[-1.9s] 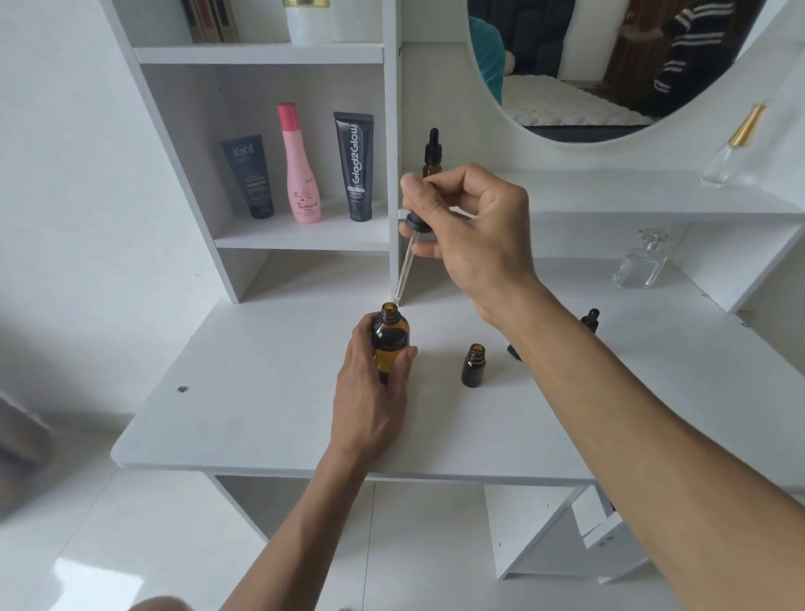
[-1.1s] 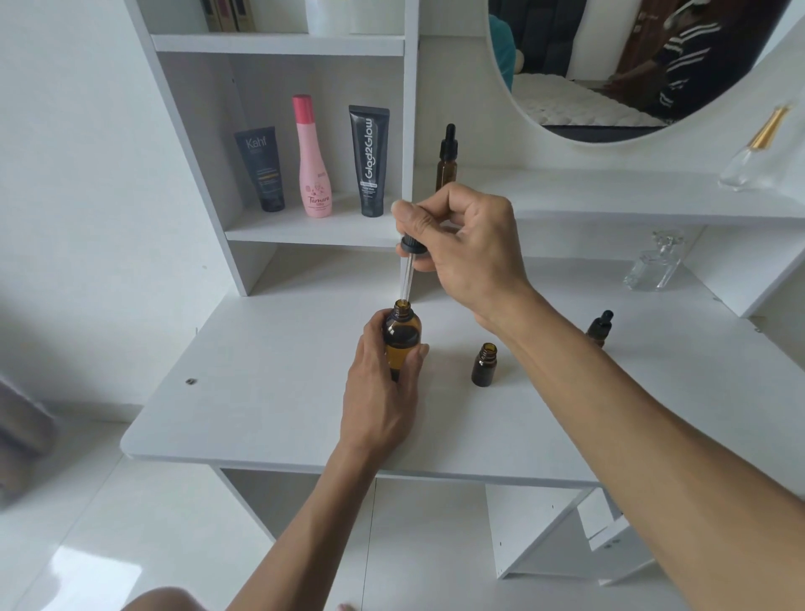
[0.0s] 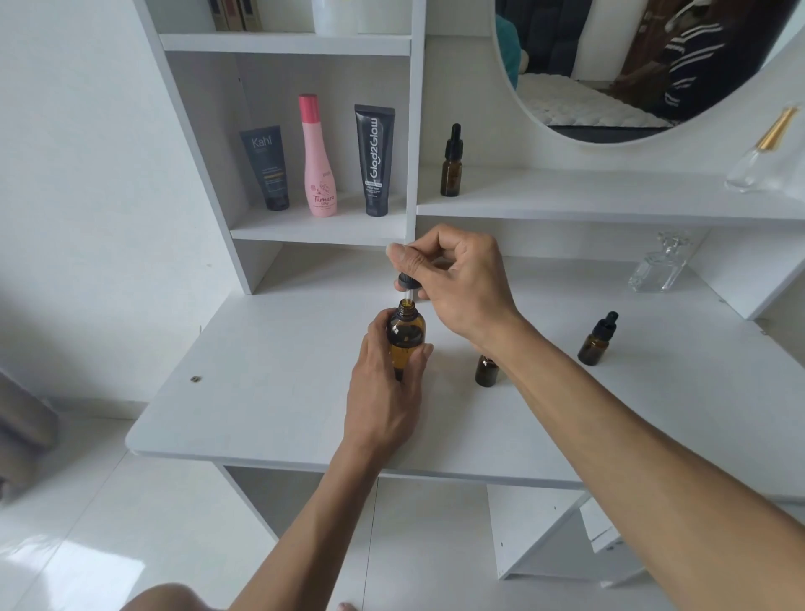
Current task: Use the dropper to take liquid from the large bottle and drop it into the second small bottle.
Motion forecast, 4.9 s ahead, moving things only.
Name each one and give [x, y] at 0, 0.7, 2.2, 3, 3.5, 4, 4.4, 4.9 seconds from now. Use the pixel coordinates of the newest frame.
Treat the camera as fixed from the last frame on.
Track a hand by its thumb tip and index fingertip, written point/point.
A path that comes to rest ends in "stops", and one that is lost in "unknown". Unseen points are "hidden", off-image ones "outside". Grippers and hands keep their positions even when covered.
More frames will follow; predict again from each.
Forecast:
large glass dropper with black cap: [410, 281] [425, 243] [532, 281] [522, 284] [519, 285] stops
right hand: [392, 248]/[406, 267] [414, 204]/[425, 220] [534, 240]/[538, 258] [520, 246]/[524, 265] [513, 246]/[519, 266] stops

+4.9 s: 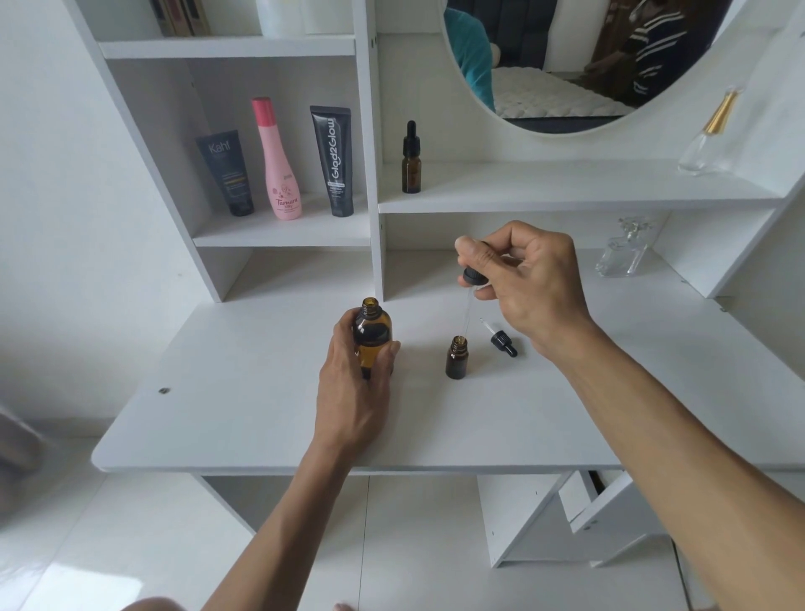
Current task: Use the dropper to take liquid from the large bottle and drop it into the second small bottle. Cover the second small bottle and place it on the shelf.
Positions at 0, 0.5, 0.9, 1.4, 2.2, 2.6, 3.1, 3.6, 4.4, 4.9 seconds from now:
large glass dropper with black cap: [474, 278] [475, 262] [409, 220] [380, 239] [370, 307] stops
small black dropper cap: [502, 341] [502, 341] [502, 341] [502, 341] [502, 341] [502, 341] [502, 341] [507, 342] [510, 299] [505, 298]
left hand: [388, 343]/[366, 310] [388, 344]/[366, 312] [389, 344]/[367, 312] [391, 344]/[371, 313] [389, 345]/[368, 312] [390, 342]/[368, 310] [387, 347]/[330, 304] [485, 359]/[444, 321] [469, 366]/[453, 364] [474, 366]/[456, 362]
right hand: [461, 240]/[472, 259] [467, 221]/[477, 241] [400, 173]/[413, 195] [363, 202]/[378, 217] [349, 286]/[364, 289] [348, 285]/[364, 280] [490, 296]/[495, 292] [486, 343]/[500, 320] [494, 300]/[495, 288] [483, 306]/[486, 300]

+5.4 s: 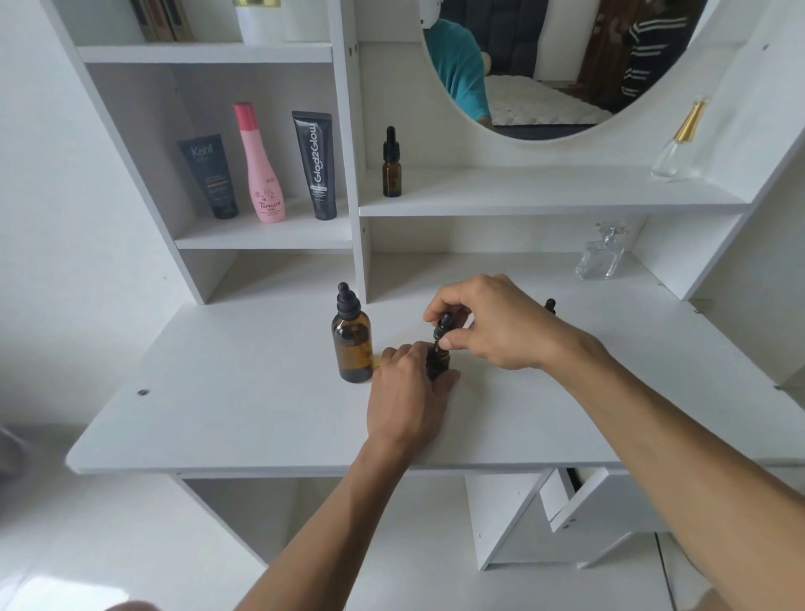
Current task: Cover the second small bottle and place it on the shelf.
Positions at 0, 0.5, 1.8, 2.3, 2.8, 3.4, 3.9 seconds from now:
small amber glass bottle: [438, 360] [438, 361] [436, 363] [437, 363] [453, 351] [477, 190] [432, 175]
small black dropper cap: [445, 326] [441, 337] [442, 340] [442, 339] [458, 326] [490, 154] [436, 139]
left hand: [452, 367]/[436, 362] [451, 367]/[437, 362] [450, 366]/[437, 363] [453, 366]/[437, 362] [454, 370]/[436, 352] [463, 338]/[426, 307] [464, 339]/[427, 307]
right hand: [444, 339]/[429, 320] [443, 347]/[425, 330] [437, 350]/[429, 329] [441, 347]/[432, 327] [450, 339]/[447, 321] [478, 165]/[485, 143] [428, 150]/[431, 133]

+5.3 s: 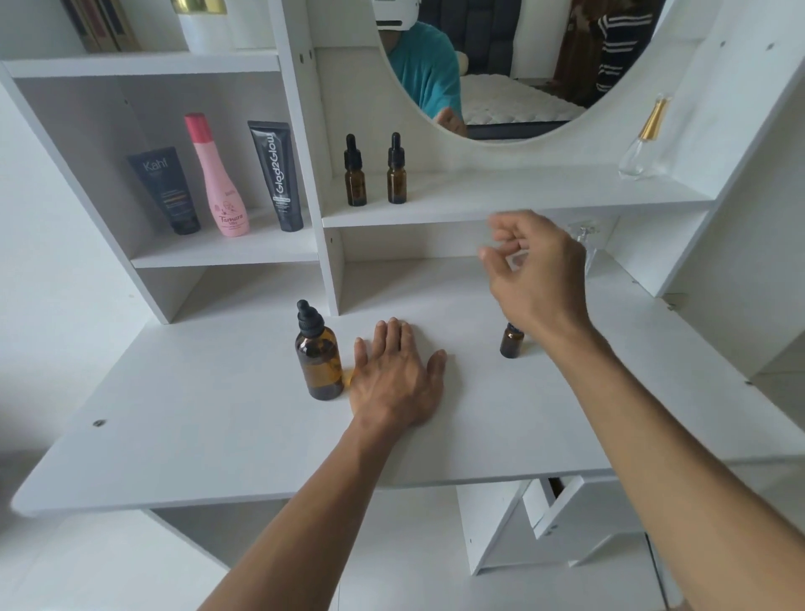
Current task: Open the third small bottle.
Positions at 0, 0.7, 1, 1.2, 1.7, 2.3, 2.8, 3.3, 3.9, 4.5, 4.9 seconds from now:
small amber glass bottle: [512, 341] [510, 346] [460, 355] [425, 365] [410, 372] [410, 372] [409, 372] [408, 372] [412, 366] stops
small black dropper cap: hidden [516, 322] [469, 328] [431, 338] [415, 349] [414, 348] [414, 346] [413, 346] [456, 300] [468, 358] [468, 358]
left hand: [438, 349]/[400, 318] [432, 352]/[408, 334] [440, 375]/[415, 335] [431, 378]/[412, 343] [415, 377]/[414, 360] [417, 369]/[413, 370] [417, 370]/[412, 370] [417, 369]/[413, 371] [424, 371]/[412, 360] [423, 370]/[411, 359] [425, 371]/[407, 355]
right hand: [486, 252]/[491, 224] [504, 334]/[509, 311] [457, 341]/[461, 314] [421, 354]/[422, 329] [405, 362]/[410, 342] [404, 356]/[406, 331] [406, 357]/[403, 327] [410, 357]/[403, 324] [446, 309]/[447, 292] [462, 359]/[460, 334] [453, 364]/[461, 331]

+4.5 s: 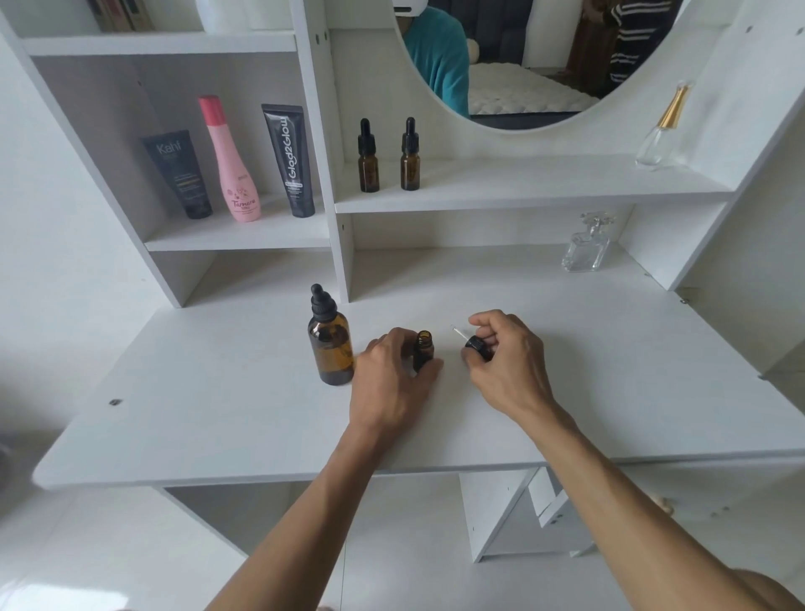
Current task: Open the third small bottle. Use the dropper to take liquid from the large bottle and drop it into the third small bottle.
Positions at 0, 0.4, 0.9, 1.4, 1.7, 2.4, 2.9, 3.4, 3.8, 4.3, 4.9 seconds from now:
large glass dropper with black cap: [323, 304] [323, 304] [323, 304] [323, 304] [324, 300] [326, 238] [324, 231] [325, 270] [325, 276] [336, 250] [379, 214]
left hand: [433, 357]/[422, 346] [436, 358]/[418, 342] [407, 371]/[388, 346] [352, 344]/[299, 314] [348, 346]/[324, 320] stops
right hand: [472, 348]/[471, 322] [463, 353]/[472, 319] [456, 345]/[470, 313] [339, 307]/[341, 276] [303, 306]/[313, 275] [311, 239]/[313, 231] [309, 208]/[311, 211] [306, 241]/[323, 258] [305, 248]/[319, 263] [322, 219]/[332, 231] [372, 175]/[375, 190]

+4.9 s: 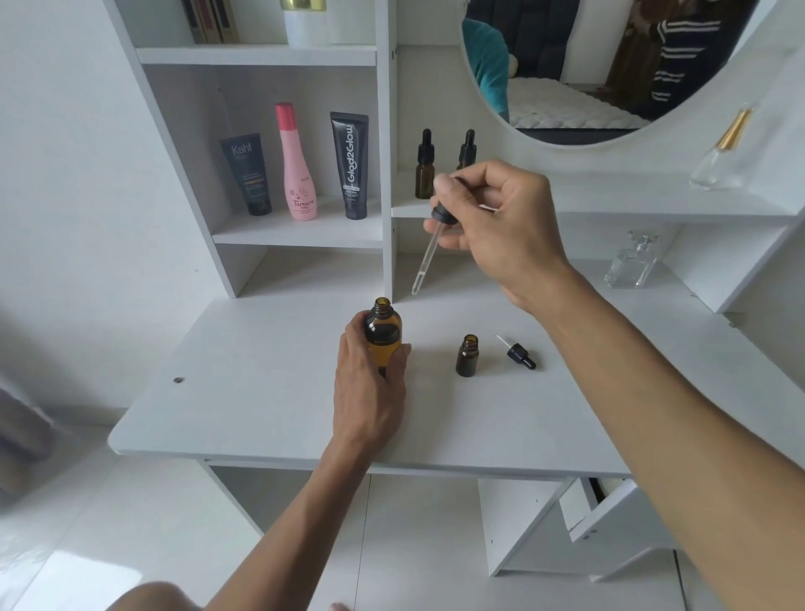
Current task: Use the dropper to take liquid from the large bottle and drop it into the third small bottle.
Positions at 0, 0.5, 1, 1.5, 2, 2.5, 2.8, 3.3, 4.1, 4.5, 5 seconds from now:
large glass dropper with black cap: [443, 219] [501, 256] [498, 270] [491, 275] [486, 279] [485, 281] [485, 280] [488, 276] [462, 237] [402, 222] [392, 237]
right hand: [442, 182]/[442, 196] [500, 223]/[501, 236] [494, 239]/[496, 251] [487, 244]/[490, 256] [482, 248]/[488, 264] [478, 248]/[488, 267] [478, 245]/[489, 265] [483, 241]/[493, 261] [462, 198]/[467, 214] [396, 184]/[405, 201] [381, 200]/[392, 221]

